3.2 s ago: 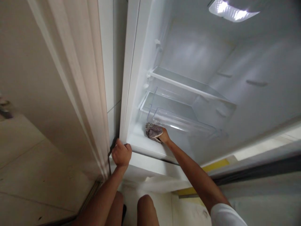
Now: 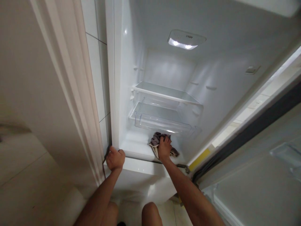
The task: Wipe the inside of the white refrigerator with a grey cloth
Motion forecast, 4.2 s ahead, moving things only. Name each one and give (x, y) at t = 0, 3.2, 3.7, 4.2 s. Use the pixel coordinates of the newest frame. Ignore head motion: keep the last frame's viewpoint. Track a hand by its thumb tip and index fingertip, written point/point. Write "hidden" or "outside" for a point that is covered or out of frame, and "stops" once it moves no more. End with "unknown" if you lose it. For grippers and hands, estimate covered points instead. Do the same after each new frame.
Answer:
grey patterned cloth: (162, 143) (162, 103) hidden hidden
right hand: (162, 142)/(161, 138) (162, 102)/(159, 97) unknown

